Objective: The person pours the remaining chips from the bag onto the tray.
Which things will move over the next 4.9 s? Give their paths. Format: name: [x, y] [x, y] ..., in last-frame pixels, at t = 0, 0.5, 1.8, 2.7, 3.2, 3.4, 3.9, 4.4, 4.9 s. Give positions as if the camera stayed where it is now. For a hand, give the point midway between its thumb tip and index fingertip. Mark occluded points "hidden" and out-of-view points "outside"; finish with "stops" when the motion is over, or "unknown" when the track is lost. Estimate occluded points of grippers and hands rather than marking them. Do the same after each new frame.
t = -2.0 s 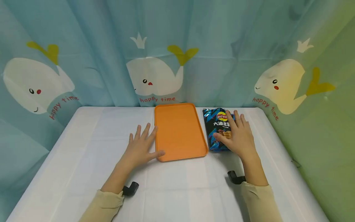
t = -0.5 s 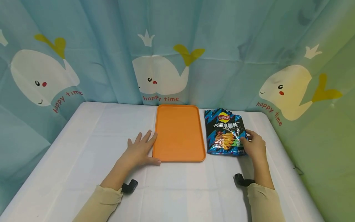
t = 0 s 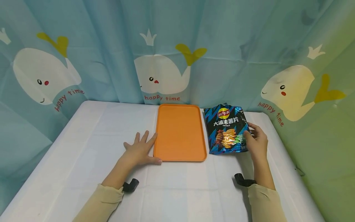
blue and black chip bag: [226, 129] [222, 125] [214, 131] [206, 134] [208, 131] [209, 129] [209, 126] stops
right hand: [248, 126] [245, 121] [228, 125] [222, 125] [220, 118] [218, 116] [215, 111] [215, 110] [215, 108]

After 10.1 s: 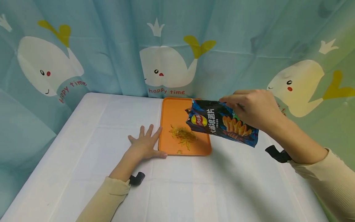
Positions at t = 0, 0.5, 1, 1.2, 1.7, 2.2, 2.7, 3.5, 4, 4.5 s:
right hand: [225, 102] [226, 101] [226, 101] [226, 101] [221, 103] [221, 101] [221, 99] [220, 101] [221, 102] [235, 103]

